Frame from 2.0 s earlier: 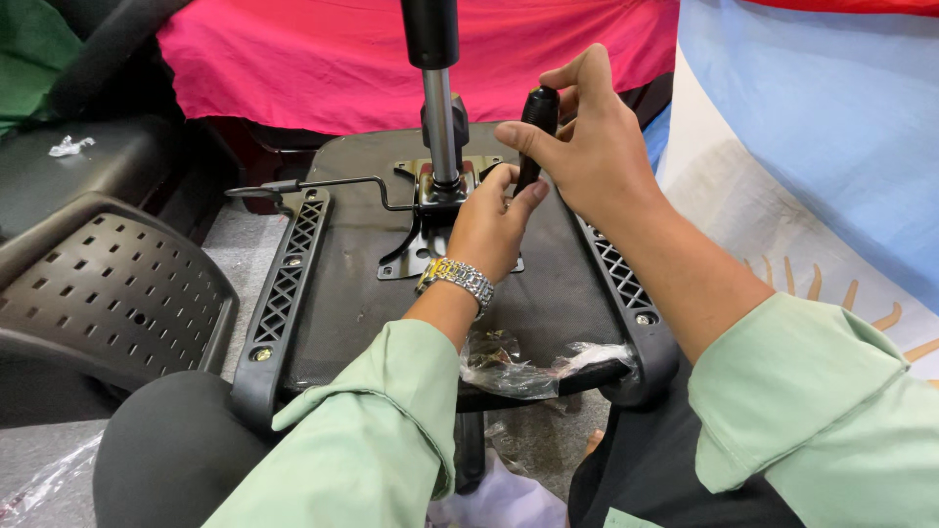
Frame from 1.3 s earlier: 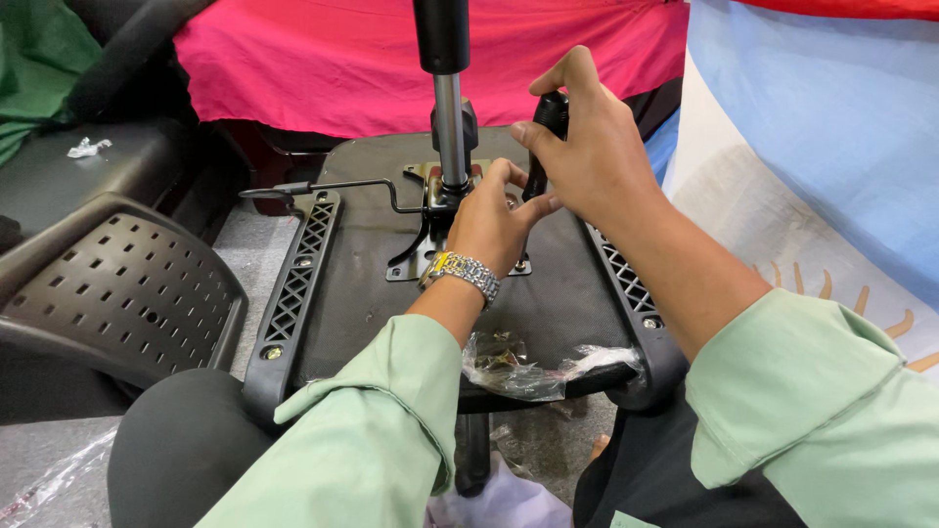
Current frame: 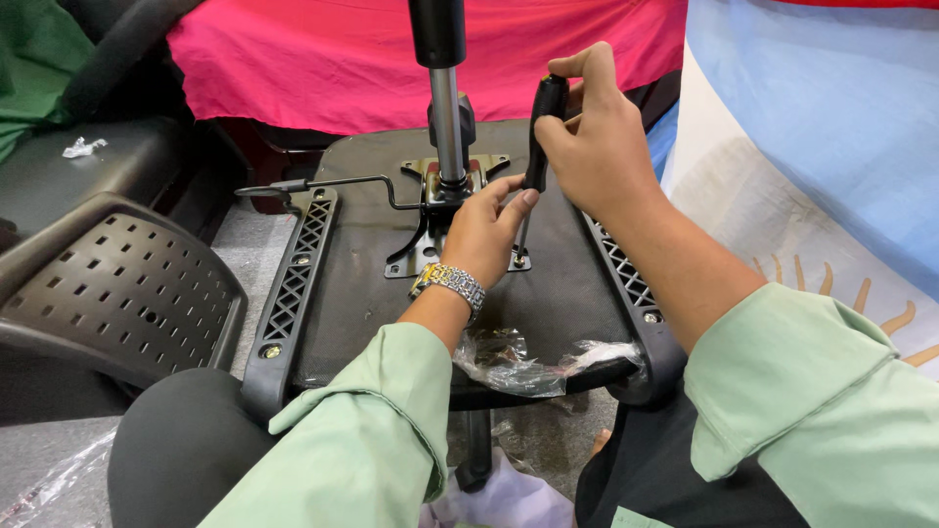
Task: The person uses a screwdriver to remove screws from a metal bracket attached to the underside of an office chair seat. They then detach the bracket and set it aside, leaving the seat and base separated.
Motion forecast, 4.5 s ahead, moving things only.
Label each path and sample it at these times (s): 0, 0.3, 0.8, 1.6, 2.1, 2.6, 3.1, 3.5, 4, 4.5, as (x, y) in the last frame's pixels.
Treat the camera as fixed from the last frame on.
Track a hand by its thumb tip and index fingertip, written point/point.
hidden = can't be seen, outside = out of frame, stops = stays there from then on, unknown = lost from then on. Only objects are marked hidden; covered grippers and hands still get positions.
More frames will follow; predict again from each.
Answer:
left hand: (538, 190)/(531, 179) (532, 213)/(530, 213) (530, 170)/(528, 145) (528, 141)/(521, 128) (541, 140)/(523, 104) (546, 146)/(522, 96) (539, 140)/(510, 113) (542, 135)/(506, 127) (547, 143)/(535, 143) (536, 157)/(540, 147)
right hand: (542, 120)/(562, 72) (517, 121)/(550, 72) (499, 117)/(526, 78) (533, 97)/(536, 75) (540, 117)/(552, 68) (526, 112)/(551, 79) (510, 114)/(545, 76) (502, 106)/(541, 72) (519, 102)/(559, 74) (529, 111)/(564, 72)

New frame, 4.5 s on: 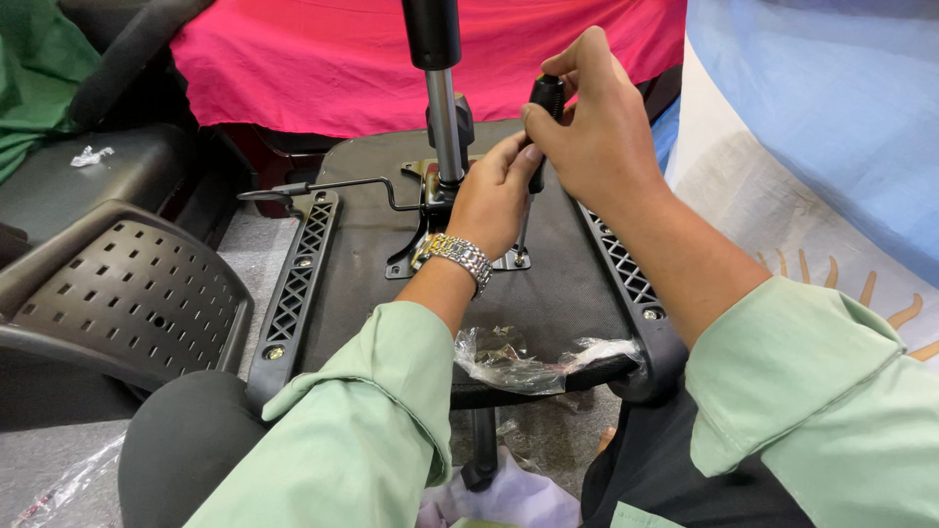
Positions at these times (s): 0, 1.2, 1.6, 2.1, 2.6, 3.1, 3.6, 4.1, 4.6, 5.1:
black-handled screwdriver: (537, 163) (529, 160) (532, 160) (524, 161) (521, 163) (514, 159) (520, 160) (516, 162) (517, 162) (527, 164)
left hand: (535, 155)/(539, 145) (535, 181)/(525, 179) (547, 189)/(510, 185) (536, 184)/(522, 184) (535, 188)/(524, 185) (535, 178)/(530, 177) (540, 189)/(500, 185) (540, 188)/(507, 186) (539, 197)/(499, 194) (548, 195)/(519, 193)
right hand: (528, 109)/(562, 70) (533, 112)/(555, 74) (518, 108)/(559, 80) (505, 115)/(534, 81) (520, 109)/(518, 76) (492, 121)/(487, 65) (508, 113)/(520, 83) (502, 117)/(507, 81) (496, 117)/(508, 87) (506, 110)/(547, 79)

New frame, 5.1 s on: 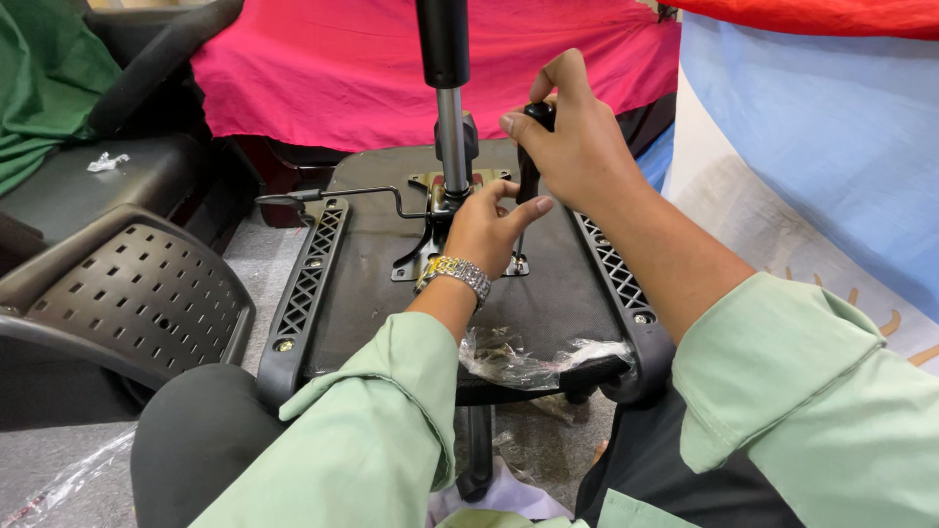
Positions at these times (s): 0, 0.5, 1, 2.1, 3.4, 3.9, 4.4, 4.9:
left hand: (548, 206)/(520, 203) (533, 188)/(519, 187) (533, 187)/(518, 182) (539, 190)/(521, 195) (548, 197)/(524, 179) (538, 174)/(519, 166) (537, 180)/(535, 178) (550, 188)/(517, 190)
right hand: (508, 123)/(549, 94) (533, 119)/(513, 83) (534, 101)/(526, 87) (513, 121)/(529, 87) (526, 112)/(528, 83) (533, 112)/(536, 83) (524, 106)/(554, 80) (516, 108)/(551, 78)

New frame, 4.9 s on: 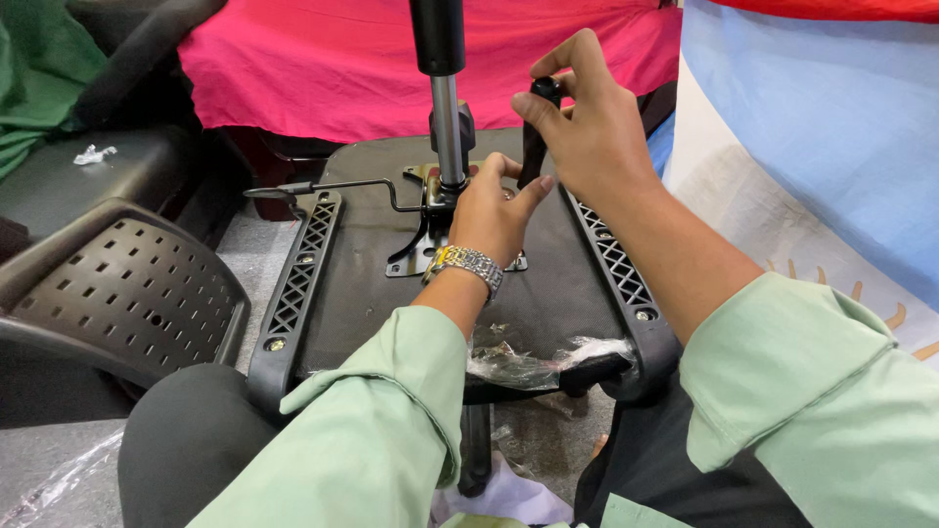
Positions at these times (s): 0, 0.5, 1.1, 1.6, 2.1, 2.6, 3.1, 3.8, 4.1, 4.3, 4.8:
black-handled screwdriver: (533, 161) (514, 160) (453, 221) (465, 232) (478, 230) (470, 229) (475, 229) (472, 231) stops
left hand: (549, 181)/(516, 183) (537, 181)/(497, 185) (469, 214)/(476, 238) (482, 222)/(476, 255) (496, 231)/(475, 247) (490, 230)/(481, 252) (494, 233)/(479, 258) (492, 236)/(475, 258) (491, 233)/(473, 258) (483, 226)/(481, 255) (477, 222)/(471, 251)
right hand: (514, 100)/(550, 68) (517, 122)/(499, 68) (506, 249)/(535, 243) (509, 255)/(534, 245) (512, 249)/(538, 246) (513, 256)/(532, 250) (506, 254)/(537, 249) (507, 252)/(535, 251) (506, 254)/(528, 241) (492, 252)/(540, 262) (514, 249)/(534, 247)

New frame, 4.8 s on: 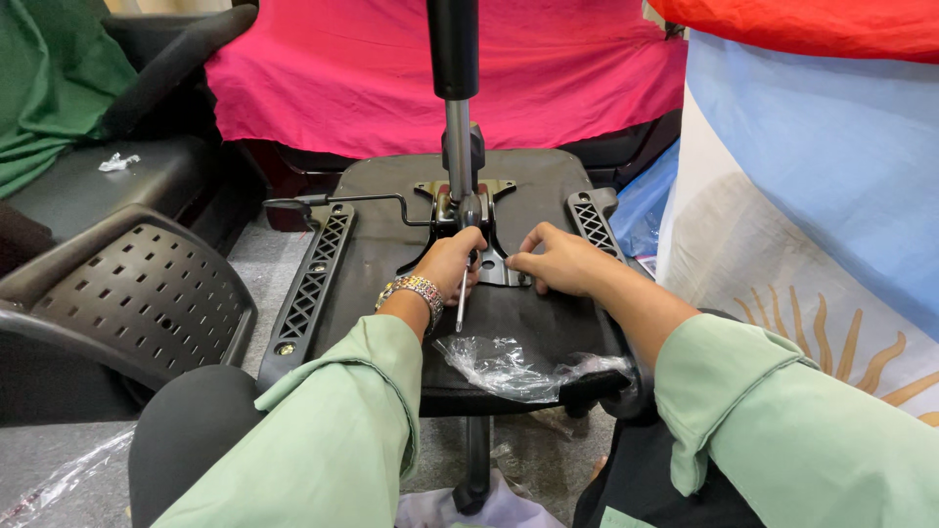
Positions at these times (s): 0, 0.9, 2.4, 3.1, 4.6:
left hand: (480, 237)/(473, 266) (489, 247)/(500, 262) stops

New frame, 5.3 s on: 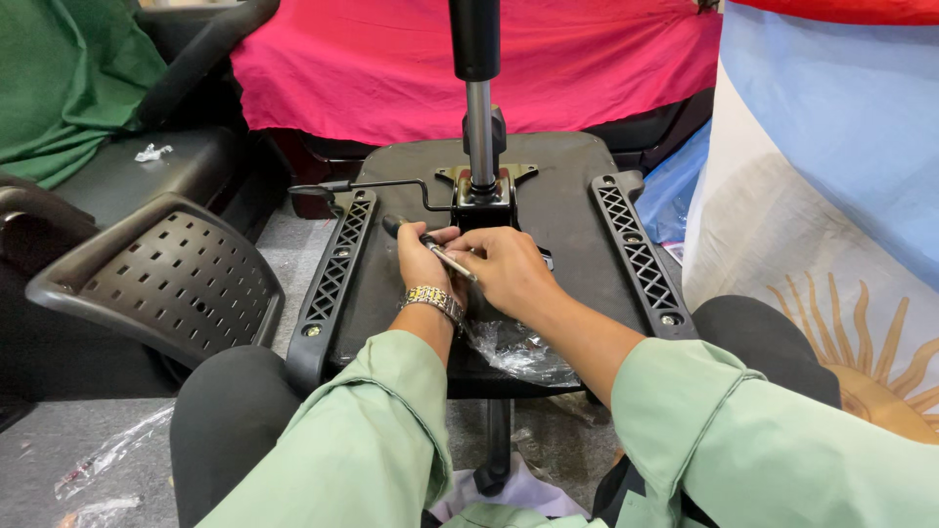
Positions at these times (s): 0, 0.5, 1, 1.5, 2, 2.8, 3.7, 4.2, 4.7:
black-handled screwdriver: (427, 245) (429, 178) (460, 119) (465, 100) (333, 92) outside hidden hidden hidden
chair base with gas lift and metal bracket: (483, 201) (483, 201) (490, 206) (496, 219) (439, 200) (119, 181) outside outside outside
left hand: (415, 222)/(448, 228) (447, 163)/(450, 182) (499, 93)/(480, 112) (522, 96)/(500, 119) (366, 41)/(353, 90) outside outside/(65, 327) (82, 351)/(136, 342) (148, 372)/(191, 368)
right hand: (447, 256)/(450, 251) (508, 236)/(531, 196) (518, 230)/(529, 227) (531, 229)/(538, 228) (484, 185)/(485, 180) (166, 163)/(96, 130) (16, 427)/outside (64, 423)/outside (174, 320)/(86, 296)

